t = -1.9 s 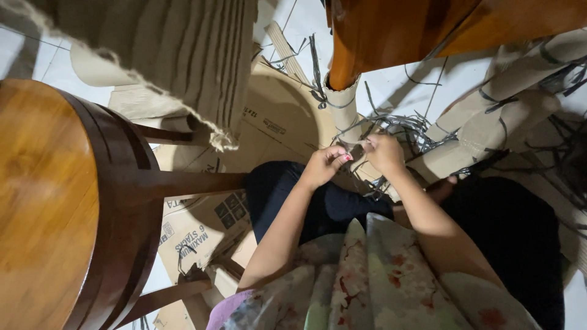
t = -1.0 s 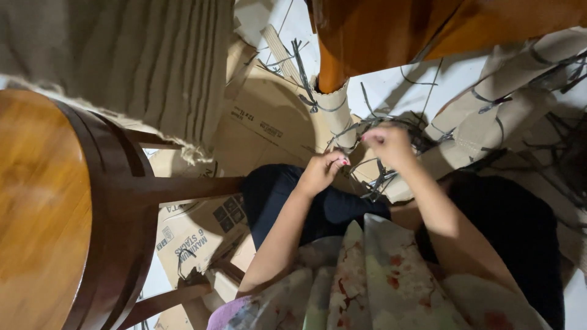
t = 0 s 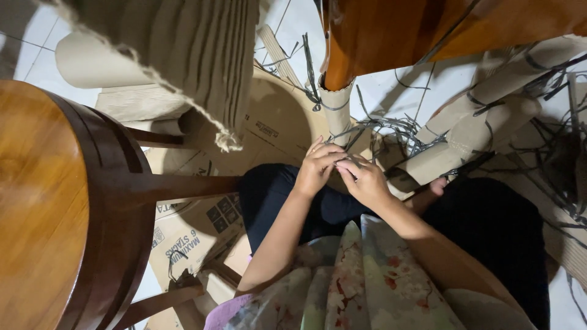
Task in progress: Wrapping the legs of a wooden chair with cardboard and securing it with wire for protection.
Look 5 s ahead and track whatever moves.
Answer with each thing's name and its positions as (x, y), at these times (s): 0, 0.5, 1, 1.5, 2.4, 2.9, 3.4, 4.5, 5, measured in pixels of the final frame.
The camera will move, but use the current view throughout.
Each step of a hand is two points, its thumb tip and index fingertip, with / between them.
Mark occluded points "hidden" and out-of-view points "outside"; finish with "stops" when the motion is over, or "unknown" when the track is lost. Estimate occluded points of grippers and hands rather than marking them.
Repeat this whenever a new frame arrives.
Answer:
black tie string: (341, 160) (336, 155) (339, 156) (334, 150) (336, 158) (330, 157) (323, 149) (344, 145) (346, 149)
left hand: (339, 159)/(346, 154) (335, 155)/(342, 156) (336, 154)/(343, 152) (336, 148)/(325, 140) (333, 155)/(334, 154) (313, 153)/(316, 155) (310, 144)/(312, 146) (329, 147)/(334, 148) (346, 149)/(340, 146)
right hand: (339, 167)/(336, 164) (342, 157)/(340, 152) (343, 155)/(342, 157) (341, 154)/(339, 157) (340, 157)/(337, 155) (339, 158)/(340, 157) (359, 140)/(361, 142) (371, 135)/(370, 132) (349, 153)/(347, 150)

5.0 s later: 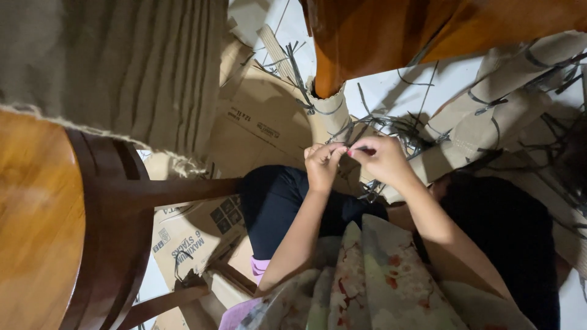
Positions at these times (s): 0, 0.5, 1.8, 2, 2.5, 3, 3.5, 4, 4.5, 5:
black tie string: (349, 149) (334, 153) (332, 146) (337, 145) (338, 150) (344, 146) (381, 151) (381, 155) (392, 146) (386, 138)
left hand: (348, 149)/(343, 146) (340, 149)/(341, 149) (344, 155)/(327, 146) (341, 153)/(326, 142) (339, 152)/(321, 142) (330, 151)/(311, 150) (341, 155)/(329, 149) (341, 160)/(331, 151) (350, 155)/(335, 140) (345, 152)/(335, 149)
right hand: (351, 153)/(349, 150) (348, 147)/(343, 146) (354, 149)/(345, 151) (349, 150)/(346, 149) (347, 154)/(345, 149) (355, 147)/(356, 143) (396, 147)/(399, 141) (377, 163)/(381, 159) (399, 148)/(390, 140) (389, 134)/(384, 129)

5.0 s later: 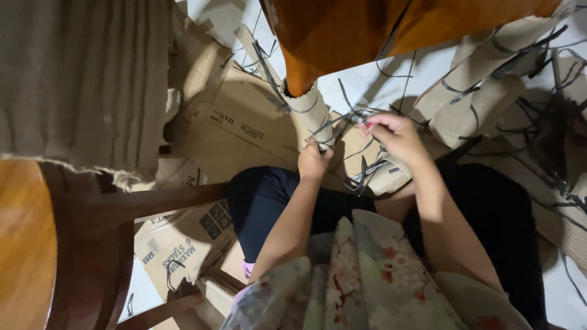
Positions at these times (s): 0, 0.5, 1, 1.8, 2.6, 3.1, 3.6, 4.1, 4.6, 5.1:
black tie string: (365, 133) (298, 188) (312, 166) (374, 132) (348, 123) (333, 132) (328, 148) (325, 147) (328, 151) (330, 151)
left hand: (329, 149)/(319, 147) (342, 180)/(334, 167) (322, 154)/(337, 158) (332, 150)/(315, 140) (328, 154)/(319, 140) (297, 132)/(297, 122) (311, 162)/(313, 165) (325, 155)/(329, 153) (330, 160)/(334, 159) (330, 159)/(332, 159)
right hand: (367, 129)/(362, 124) (315, 195)/(302, 190) (341, 165)/(339, 151) (419, 125)/(417, 125) (370, 120)/(365, 117) (357, 132)/(353, 129) (346, 151)/(341, 150) (332, 150)/(333, 144) (338, 147)/(337, 147) (333, 146)/(340, 143)

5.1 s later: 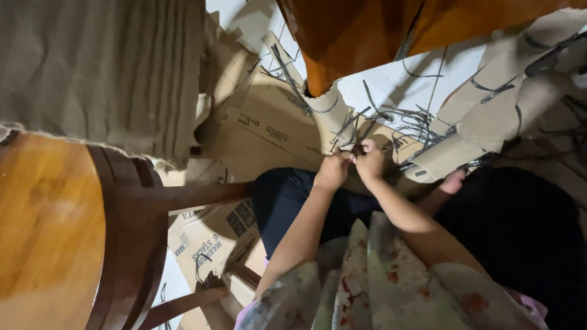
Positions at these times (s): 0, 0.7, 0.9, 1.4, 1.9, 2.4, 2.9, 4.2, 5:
left hand: (350, 159)/(353, 159) (351, 168)/(351, 165) (346, 159)/(354, 159) (347, 158)/(353, 153) (339, 144)/(336, 144) (337, 147)/(331, 149) (332, 152)/(332, 152) (331, 154)/(334, 155) (350, 156)/(345, 152)
right hand: (354, 146)/(362, 143) (360, 163)/(360, 162) (358, 172)/(358, 175) (345, 165)/(348, 151) (347, 157)/(344, 157) (351, 161)/(347, 159) (350, 161)/(348, 159) (364, 155)/(359, 159) (363, 151)/(362, 148)

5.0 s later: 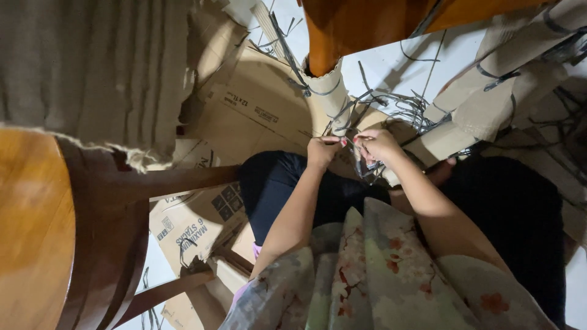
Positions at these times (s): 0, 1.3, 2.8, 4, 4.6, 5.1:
black tie string: (351, 142) (342, 140) (342, 140) (343, 139) (342, 132) (345, 131)
left hand: (344, 145)/(339, 140) (345, 143)/(341, 139) (338, 139)/(338, 139) (339, 141)/(340, 141) (327, 139)/(328, 139) (335, 138)/(329, 139)
right hand: (358, 141)/(357, 137) (346, 139)/(345, 132) (339, 140)/(350, 143) (350, 137)/(349, 144) (357, 128)/(357, 131) (380, 121)/(379, 114)

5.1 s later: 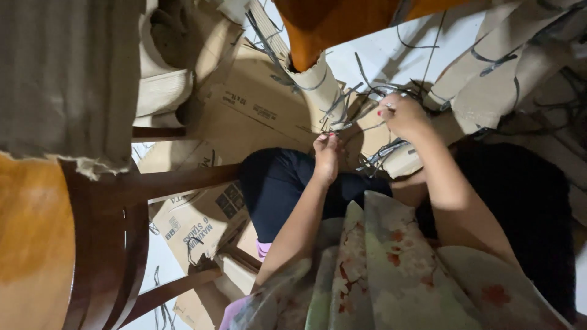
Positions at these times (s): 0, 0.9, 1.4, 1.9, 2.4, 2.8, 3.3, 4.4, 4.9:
wooden chair with cardboard-wrapped legs: (371, 15) (371, 15) (371, 15) (371, 15) (371, 15) (371, 15) outside outside outside
left hand: (336, 134)/(330, 134) (368, 159)/(367, 160) (356, 156)/(356, 152) (337, 139)/(326, 127) (341, 129)/(322, 103) (356, 144)/(324, 126) (339, 93)/(308, 72) (236, 58)/(193, 33) (235, 68)/(186, 44)
right hand: (381, 114)/(380, 106) (354, 146)/(364, 147) (362, 147)/(363, 153) (356, 134)/(365, 135) (373, 108)/(378, 96) (466, 68)/(505, 64) (449, 60)/(465, 46) (330, 98)/(349, 78) (315, 95)/(330, 81)

